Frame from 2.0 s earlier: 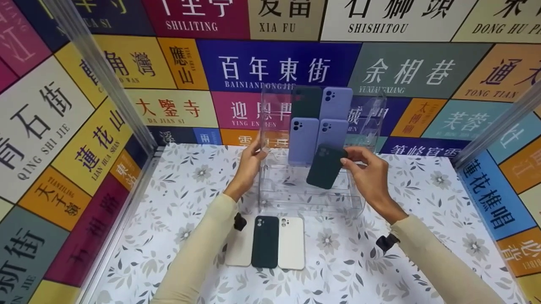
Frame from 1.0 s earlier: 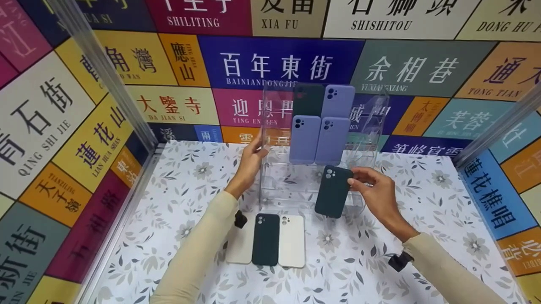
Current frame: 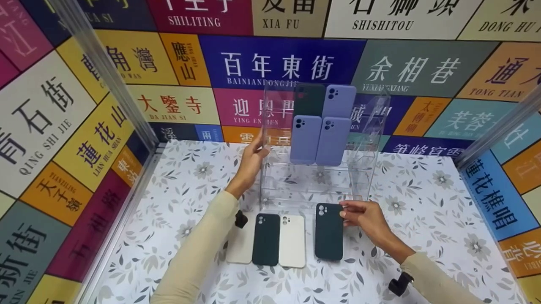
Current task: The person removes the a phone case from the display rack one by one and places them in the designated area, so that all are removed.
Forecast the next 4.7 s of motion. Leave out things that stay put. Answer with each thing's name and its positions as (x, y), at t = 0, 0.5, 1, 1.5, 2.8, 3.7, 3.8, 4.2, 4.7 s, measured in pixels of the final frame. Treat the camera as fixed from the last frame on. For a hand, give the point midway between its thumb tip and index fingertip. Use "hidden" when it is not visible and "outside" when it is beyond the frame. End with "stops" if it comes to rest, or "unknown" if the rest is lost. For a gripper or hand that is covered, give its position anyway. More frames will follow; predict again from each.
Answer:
dark green phone case: (329, 231) (324, 241) (320, 241) stops
right hand: (346, 204) (338, 212) (334, 214) (333, 215) (341, 208) (352, 187) (354, 182) (358, 164) (357, 144)

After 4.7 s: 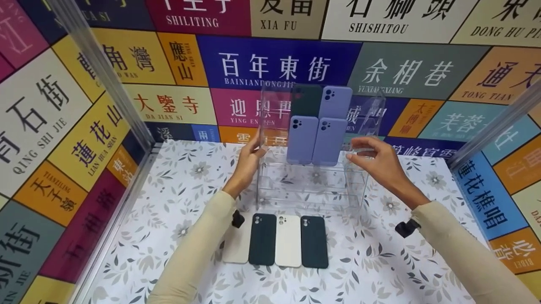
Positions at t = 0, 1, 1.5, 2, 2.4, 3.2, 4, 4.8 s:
lavender phone case: (329, 141) (329, 141) (329, 141) (331, 143) (339, 139) (343, 163) (345, 183) (348, 205)
right hand: (353, 144) (349, 125) (345, 127) (350, 128) (359, 125) (362, 147) (363, 165) (366, 187)

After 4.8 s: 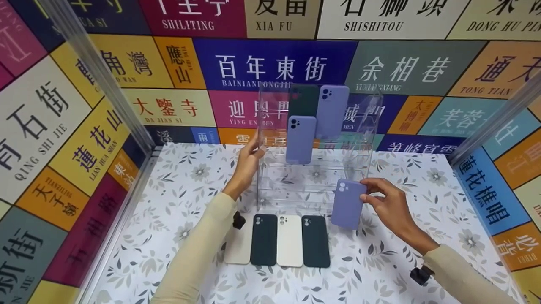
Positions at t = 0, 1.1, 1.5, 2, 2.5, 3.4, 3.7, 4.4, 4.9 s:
lavender phone case: (348, 203) (347, 233) (344, 241) stops
right hand: (365, 185) (360, 208) (355, 215) (351, 218) (353, 220) (359, 197) (361, 187) (359, 162) (352, 147)

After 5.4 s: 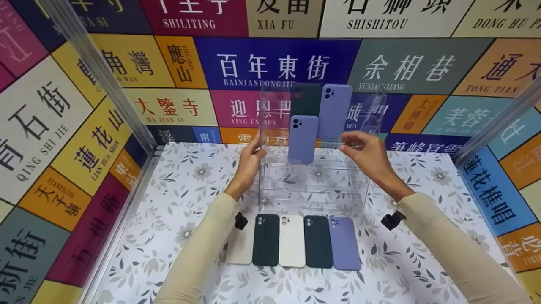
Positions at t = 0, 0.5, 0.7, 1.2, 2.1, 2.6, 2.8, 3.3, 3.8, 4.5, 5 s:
lavender phone case: (303, 139) (303, 139) (303, 139) (303, 139) (323, 142) (342, 160) (347, 168) (356, 182) (367, 194) (375, 216) (375, 238)
right hand: (345, 138) (329, 128) (324, 125) (321, 120) (344, 125) (364, 143) (368, 150) (378, 164) (388, 175) (395, 192) (389, 209)

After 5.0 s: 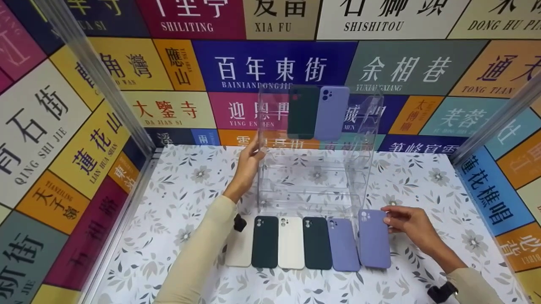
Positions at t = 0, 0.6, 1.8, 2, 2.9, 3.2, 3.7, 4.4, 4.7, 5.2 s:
dark green phone case: (317, 243) (317, 243) (314, 242) (309, 243) (301, 243) stops
lavender phone case: (343, 244) (343, 244) (340, 245) (336, 245) (327, 244) stops
lavender phone case: (374, 239) (372, 246) (367, 246) (362, 246) (353, 246) stops
cream phone case: (291, 242) (291, 242) (288, 243) (283, 243) (275, 243) stops
dark green phone case: (265, 241) (265, 241) (262, 242) (258, 242) (249, 243) stops
cream phone case: (239, 243) (239, 243) (237, 243) (235, 244) (229, 246) stops
right hand: (388, 210) (383, 216) (375, 220) (371, 219) (372, 207) (381, 192) (394, 164) (392, 130) (384, 116) (367, 99)

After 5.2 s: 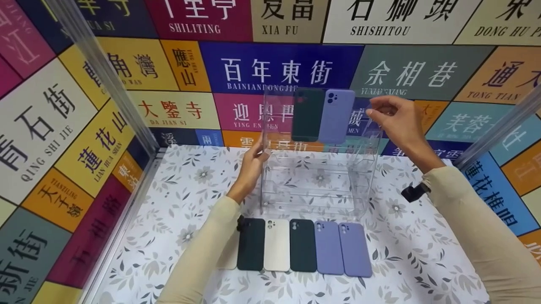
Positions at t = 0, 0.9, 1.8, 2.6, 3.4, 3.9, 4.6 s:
lavender phone case: (336, 116) (336, 116) (336, 117) (354, 116) (362, 151) (357, 170) (359, 193)
right hand: (373, 103) (364, 95) (357, 96) (380, 98) (388, 132) (379, 150) (380, 172)

